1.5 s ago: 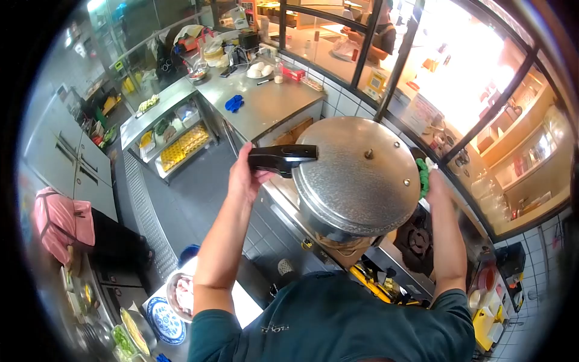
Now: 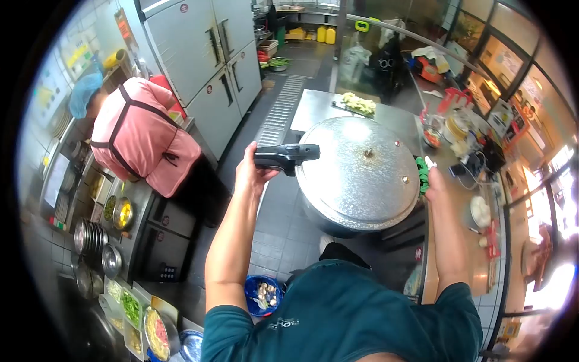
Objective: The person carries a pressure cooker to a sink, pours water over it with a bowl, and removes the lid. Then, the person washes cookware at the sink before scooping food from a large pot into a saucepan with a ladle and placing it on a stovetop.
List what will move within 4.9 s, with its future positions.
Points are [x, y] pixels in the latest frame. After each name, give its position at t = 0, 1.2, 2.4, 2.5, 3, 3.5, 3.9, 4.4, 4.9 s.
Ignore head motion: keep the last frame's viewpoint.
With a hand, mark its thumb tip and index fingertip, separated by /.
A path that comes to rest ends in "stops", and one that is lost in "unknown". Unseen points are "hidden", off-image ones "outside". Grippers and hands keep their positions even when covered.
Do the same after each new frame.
silver pressure cooker with black handle: [356, 175] [279, 83] [299, 31] [300, 29] [312, 19] [321, 12] [330, 9] [338, 5] [343, 5]
green cloth: [422, 175] [309, 70] [316, 20] [316, 19] [324, 9] [333, 5] [340, 2] outside outside
left hand: [254, 142]/[266, 152] [225, 52]/[231, 58] [270, 10]/[272, 14] [271, 8]/[274, 13] [288, 1]/[290, 4] outside/[302, 0] outside outside outside
right hand: [425, 157]/[416, 160] [315, 61]/[309, 63] [321, 17]/[317, 18] [321, 15]/[317, 16] [328, 7]/[325, 8] [336, 3]/[334, 3] [343, 0]/[340, 1] outside outside

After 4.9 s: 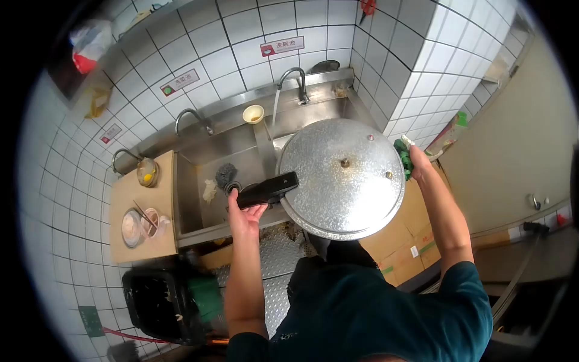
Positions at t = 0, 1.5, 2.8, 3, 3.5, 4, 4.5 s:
silver pressure cooker with black handle: [340, 179] [328, 156] [323, 158] [318, 149] stops
green cloth: [404, 157] [338, 114] [335, 114] [337, 104] [415, 176] [424, 276] [410, 256]
stainless steel bowl: [253, 197] [253, 197] [253, 197] [253, 197] [253, 201] [255, 206] [255, 180]
left hand: [234, 189]/[248, 191] [281, 194]/[285, 192] [282, 192]/[285, 189] [286, 190]/[291, 192] [238, 200]/[235, 204] [241, 215]/[242, 217] [213, 170]/[212, 160]
right hand: [405, 140]/[395, 147] [332, 107]/[331, 113] [334, 108]/[337, 109] [341, 101]/[339, 100] [418, 168]/[417, 170] [428, 261]/[433, 270] [416, 247]/[414, 252]

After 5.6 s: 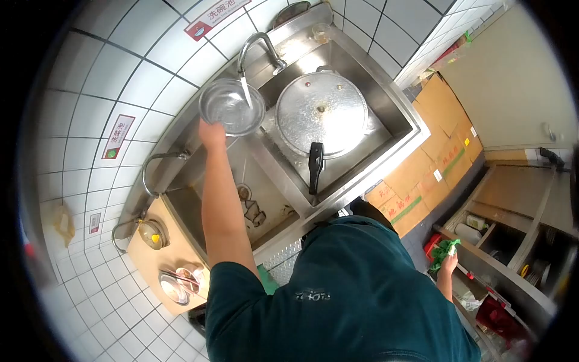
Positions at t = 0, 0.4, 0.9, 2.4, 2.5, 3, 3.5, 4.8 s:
stainless steel bowl: [232, 107] [243, 107] [251, 104] stops
left hand: [216, 122]/[210, 110] [225, 120]/[221, 109] [234, 120]/[229, 103] [232, 116]/[227, 103] [232, 116]/[228, 102] [231, 114]/[227, 101] [231, 114]/[227, 98] [236, 105]/[232, 95]

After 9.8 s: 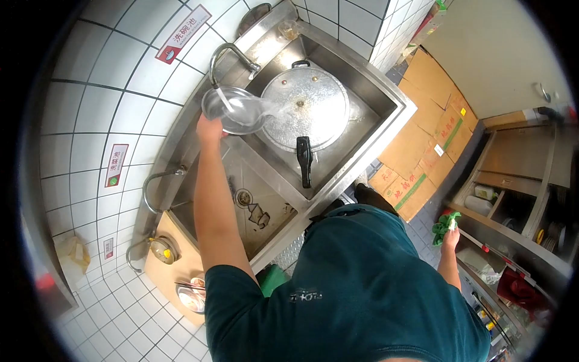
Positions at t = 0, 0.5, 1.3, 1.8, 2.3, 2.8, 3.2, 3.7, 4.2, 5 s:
green cloth: [443, 227] [442, 227] [441, 227] [441, 227] [438, 226] [433, 227] stops
right hand: [452, 222]/[449, 220] [451, 223]/[447, 220] [450, 219]/[446, 221] [451, 223]/[446, 222] [446, 221]/[442, 219] [439, 221]/[436, 221] stops

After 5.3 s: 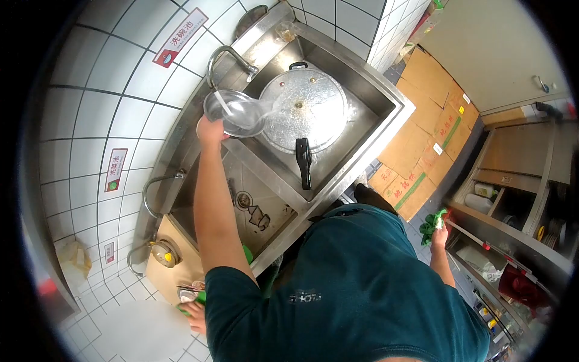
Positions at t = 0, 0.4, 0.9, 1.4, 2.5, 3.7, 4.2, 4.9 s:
green cloth: [432, 225] [433, 225] [434, 223] [435, 223] [434, 224] [436, 222] [434, 221] [436, 199]
stainless steel bowl: [234, 113] [234, 113] [236, 113] [236, 113] [234, 113] [235, 112] [230, 114] [209, 151]
left hand: [221, 120]/[217, 111] [221, 120]/[217, 111] [221, 119]/[217, 110] [221, 118]/[217, 110] [220, 119]/[216, 111] [221, 118]/[215, 108] [217, 121]/[205, 110] [218, 174]/[197, 164]
right hand: [438, 220]/[435, 219] [440, 219]/[437, 218] [442, 217]/[438, 217] [442, 218]/[438, 217] [441, 218]/[437, 217] [442, 217]/[439, 216] [440, 216]/[437, 216] [442, 192]/[437, 193]

